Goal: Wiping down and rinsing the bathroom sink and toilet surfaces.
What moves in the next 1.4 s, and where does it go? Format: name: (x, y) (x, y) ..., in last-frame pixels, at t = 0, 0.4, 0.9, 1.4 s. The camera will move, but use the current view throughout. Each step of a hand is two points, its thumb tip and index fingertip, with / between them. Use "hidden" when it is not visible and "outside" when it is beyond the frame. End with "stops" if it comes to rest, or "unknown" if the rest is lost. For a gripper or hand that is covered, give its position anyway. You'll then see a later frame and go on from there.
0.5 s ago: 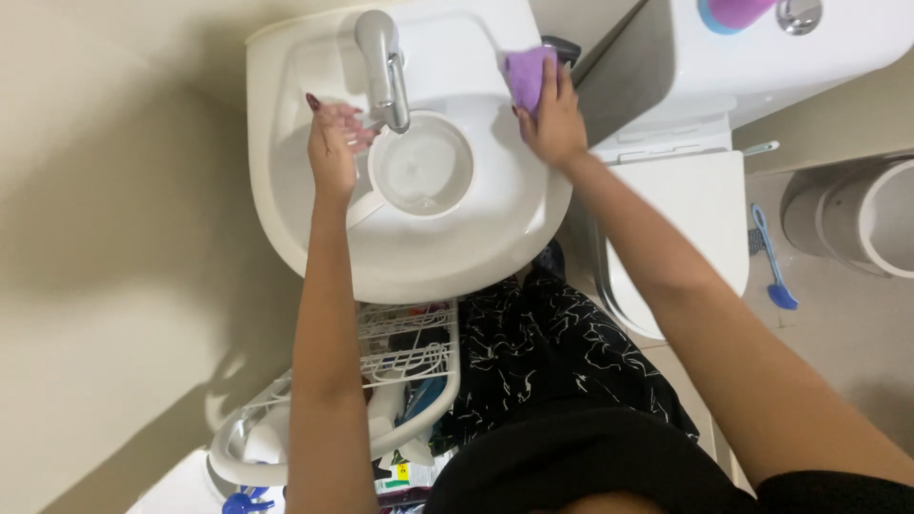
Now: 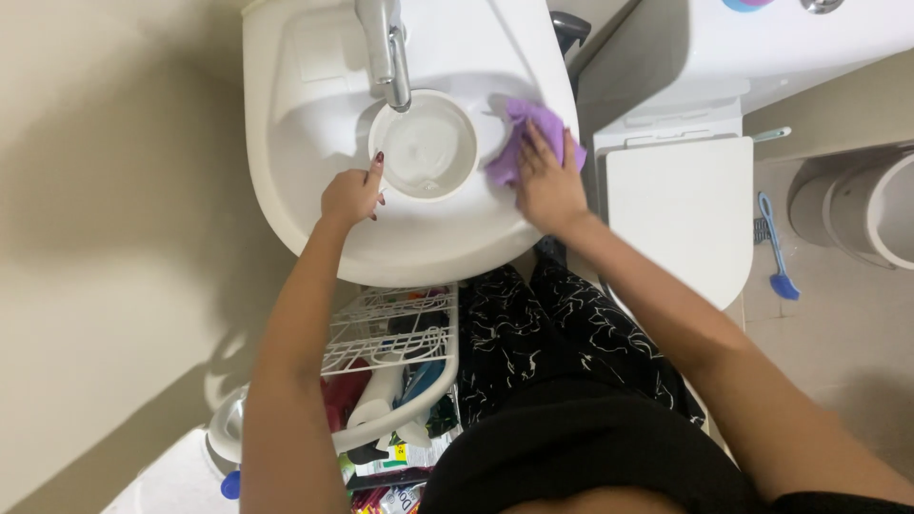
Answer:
white plastic water dipper: (423, 146) (430, 159) (358, 212) (196, 200)
purple cleaning cloth: (530, 141) (521, 187) (470, 149) (417, 207)
left hand: (382, 156)/(381, 205) (377, 165)/(375, 220) (270, 236)/(298, 279) (125, 265)/(209, 287)
right hand: (515, 183)/(519, 148) (506, 219)/(510, 186) (449, 193)/(456, 147) (403, 241)/(390, 205)

